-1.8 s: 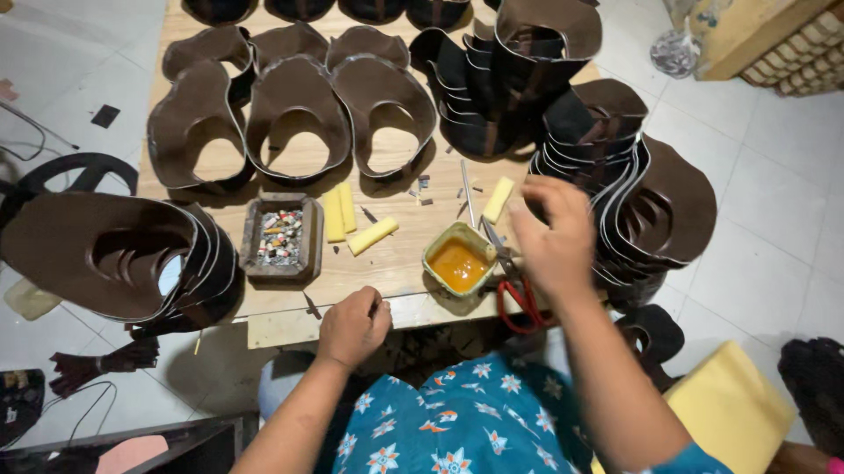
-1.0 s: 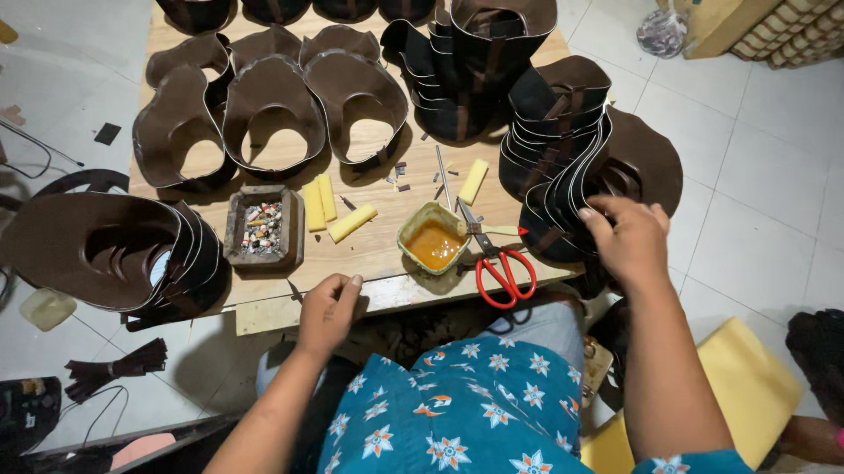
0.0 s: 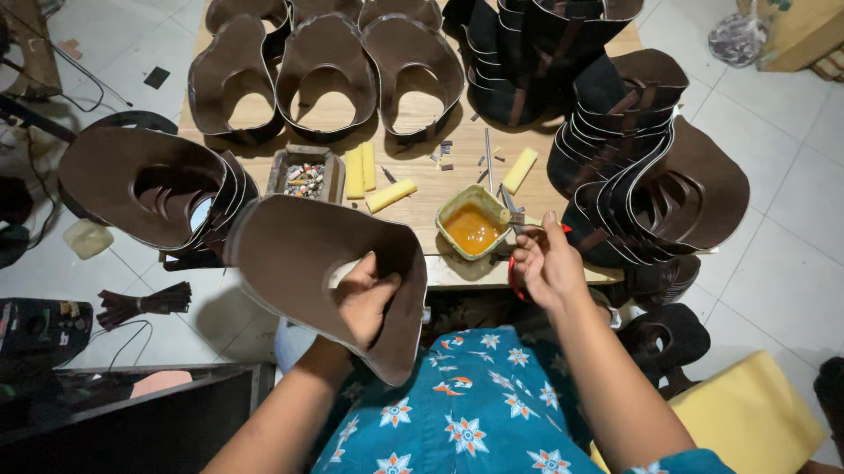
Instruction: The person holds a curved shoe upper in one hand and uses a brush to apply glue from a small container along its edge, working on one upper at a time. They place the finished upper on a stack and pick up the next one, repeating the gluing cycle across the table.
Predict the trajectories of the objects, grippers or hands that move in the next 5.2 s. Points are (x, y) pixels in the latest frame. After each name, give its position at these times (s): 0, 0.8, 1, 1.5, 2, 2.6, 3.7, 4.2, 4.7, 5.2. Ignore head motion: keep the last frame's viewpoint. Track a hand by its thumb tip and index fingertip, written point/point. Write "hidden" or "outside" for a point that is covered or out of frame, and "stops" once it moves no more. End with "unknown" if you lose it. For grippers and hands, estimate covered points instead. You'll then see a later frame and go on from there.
black shoe upper with brown lining: (330, 274) (378, 283) (381, 286) (378, 290) (349, 262) (347, 277) (360, 280) (356, 276) (366, 290) (321, 363)
glue brush with red-tipped handle: (535, 222) (554, 222) (555, 223) (473, 214) (520, 219) (460, 255) (458, 262) (448, 273) (445, 276) (483, 207)
left hand: (390, 283)/(395, 267) (343, 271)/(351, 254) (348, 274)/(362, 267) (356, 274)/(373, 283) (358, 266)/(371, 262) (374, 259)/(395, 251) (389, 270)/(399, 273) (376, 269)/(393, 264) (375, 272)/(383, 268) (397, 367)/(385, 308)
right hand: (550, 213)/(528, 229) (574, 205)/(543, 214) (577, 201)/(549, 212) (463, 219)/(466, 204) (502, 222)/(509, 208) (440, 270)/(438, 260) (435, 276)/(437, 264) (429, 281)/(433, 275) (426, 287)/(430, 281) (468, 216)/(489, 205)

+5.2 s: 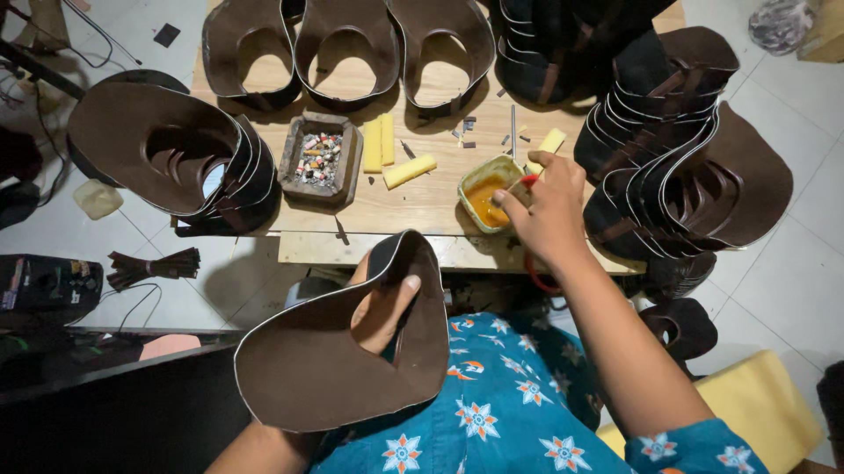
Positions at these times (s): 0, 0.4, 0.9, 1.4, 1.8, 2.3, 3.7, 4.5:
black shoe upper with brown lining: (350, 345) (334, 277) (376, 271) (434, 281) (423, 277) (466, 260) (423, 286) (387, 283)
glue brush with red-tipped handle: (514, 190) (534, 185) (501, 244) (491, 241) (483, 265) hidden (512, 252) (530, 195)
left hand: (421, 350)/(412, 290) (401, 277)/(404, 250) (428, 272)/(435, 250) (420, 267)/(423, 248) (413, 259)/(412, 242) (415, 250)/(423, 242) (394, 249)/(383, 223) (395, 246)/(376, 208)
right hand: (498, 198)/(520, 188) (517, 188)/(529, 184) (481, 255)/(477, 252) (469, 254)/(467, 243) (462, 281)/(462, 274) (489, 282)/(481, 258) (484, 263)/(483, 250) (516, 200)/(525, 186)

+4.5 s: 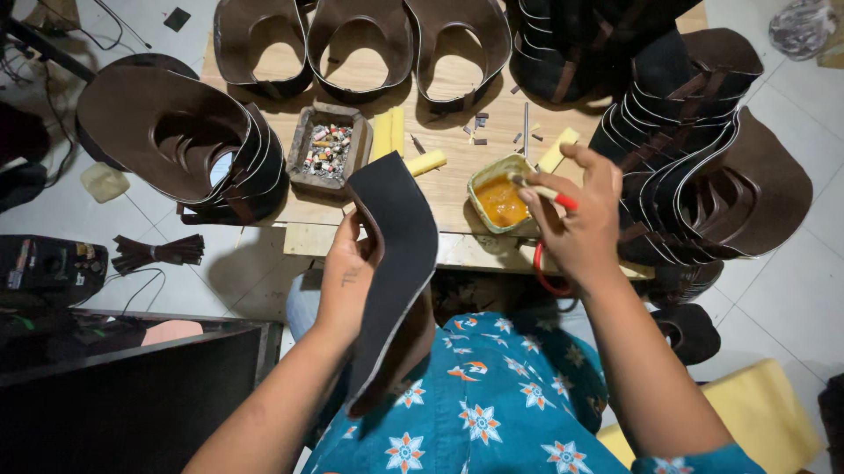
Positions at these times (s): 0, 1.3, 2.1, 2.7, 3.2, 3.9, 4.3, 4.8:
black shoe upper with brown lining: (393, 276) (423, 273) (406, 298) (406, 286) (401, 281) (383, 290) (420, 265) (405, 265)
glue brush with red-tipped handle: (542, 192) (515, 252) (499, 238) (515, 234) (514, 249) (527, 196) (520, 192) (550, 231)
left hand: (403, 240)/(385, 201) (408, 250)/(407, 230) (372, 236)/(400, 222) (440, 272)/(432, 243) (426, 268)/(418, 234) (417, 282)/(424, 234) (397, 267)/(411, 244) (424, 240)/(439, 234)
right hand: (527, 198)/(537, 183) (483, 266)/(476, 257) (472, 246)/(475, 230) (489, 244)/(487, 234) (488, 255)/(485, 246) (509, 201)/(534, 180) (502, 200)/(529, 170) (528, 237)/(522, 224)

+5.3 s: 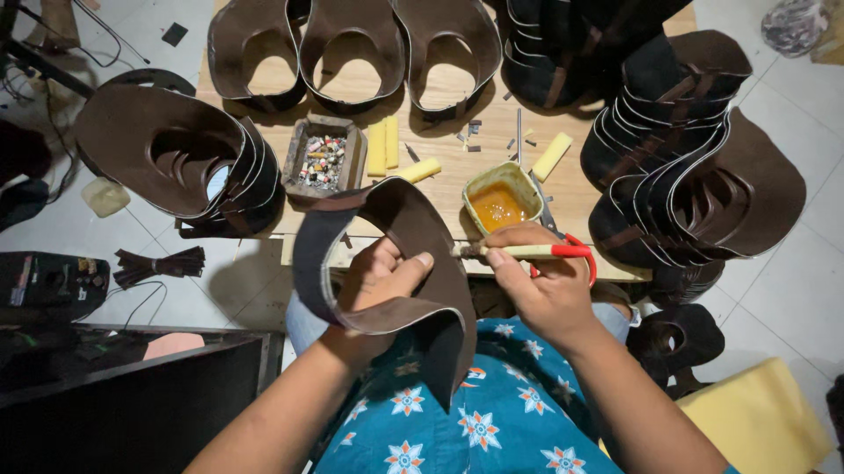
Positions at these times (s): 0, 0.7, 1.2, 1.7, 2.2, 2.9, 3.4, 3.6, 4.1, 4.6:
black shoe upper with brown lining: (402, 283) (392, 279) (399, 286) (421, 282) (372, 256) (393, 317) (401, 329) (396, 329) (395, 332) (385, 329)
glue brush with red-tipped handle: (522, 250) (530, 263) (541, 266) (547, 215) (504, 201) (566, 235) (541, 243) (541, 244) (541, 238) (529, 241)
left hand: (427, 259)/(434, 243) (430, 261)/(438, 252) (431, 265)/(446, 263) (386, 263)/(395, 215) (327, 212)/(313, 162) (413, 254)/(407, 278) (429, 269)/(429, 272) (421, 266)/(426, 267) (432, 278)/(453, 261) (423, 267)/(443, 242)
right hand: (496, 259)/(490, 248) (503, 271)/(498, 265) (513, 271)/(507, 259) (525, 218)/(528, 208) (490, 213)/(505, 206) (541, 245)/(534, 230) (515, 251)/(507, 237) (515, 251)/(508, 241) (515, 244)/(505, 226) (503, 251)/(499, 238)

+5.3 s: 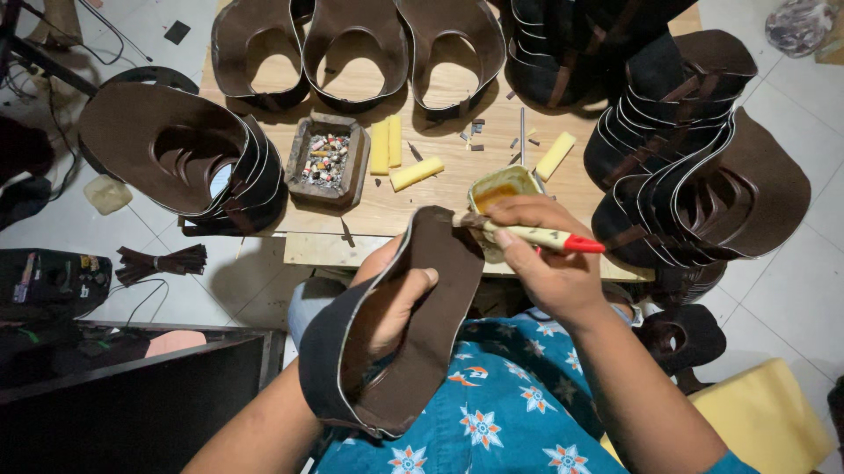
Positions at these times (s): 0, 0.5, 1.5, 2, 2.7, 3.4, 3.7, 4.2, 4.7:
black shoe upper with brown lining: (393, 320) (407, 276) (427, 292) (424, 293) (412, 288) (414, 297) (401, 293) (425, 287) (428, 294)
glue brush with red-tipped handle: (530, 233) (537, 199) (567, 208) (569, 203) (547, 224) (512, 201) (540, 196) (550, 213) (557, 210)
left hand: (431, 275)/(450, 243) (405, 241)/(390, 190) (451, 264)/(461, 228) (450, 270)/(459, 222) (430, 257)/(438, 215) (432, 279)/(434, 255) (424, 270)/(430, 266) (459, 272)/(472, 265) (461, 280)/(473, 257)
right hand: (506, 242)/(499, 221) (513, 204)/(523, 189) (546, 215)/(539, 203) (540, 202)/(534, 194) (518, 226)/(513, 217) (495, 210)/(531, 162) (521, 201)/(532, 185) (532, 219)/(522, 206) (528, 211)/(519, 201)

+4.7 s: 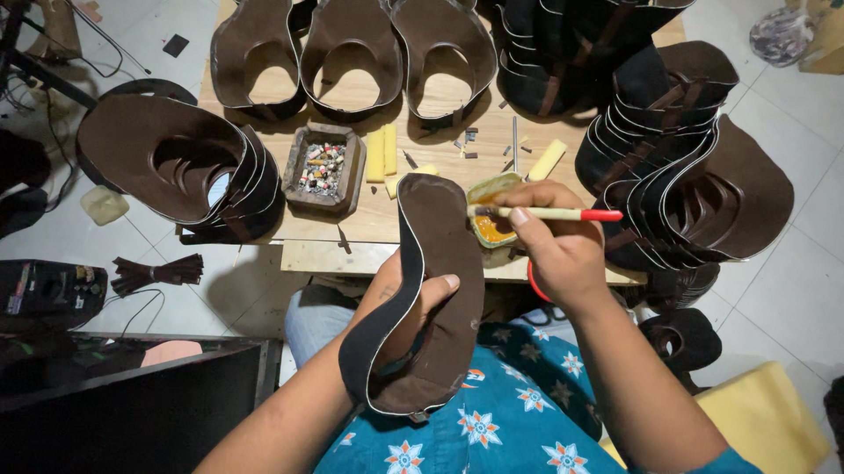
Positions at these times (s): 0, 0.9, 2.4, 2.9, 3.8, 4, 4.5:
black shoe upper with brown lining: (422, 296) (405, 293) (388, 275) (385, 268) (360, 291) (359, 289) (366, 292)
glue brush with red-tipped handle: (545, 213) (518, 256) (507, 282) (503, 301) (487, 280) (484, 299) (469, 317)
left hand: (454, 282)/(465, 260) (432, 274)/(442, 268) (417, 254)/(421, 257) (415, 258)/(414, 271) (391, 263)/(398, 238) (387, 262)/(398, 237) (396, 249)/(404, 231)
right hand: (517, 214)/(509, 205) (501, 262)/(495, 249) (484, 289)/(478, 273) (473, 308)/(470, 298) (463, 288)/(459, 271) (460, 301)/(459, 284) (448, 318)/(445, 299)

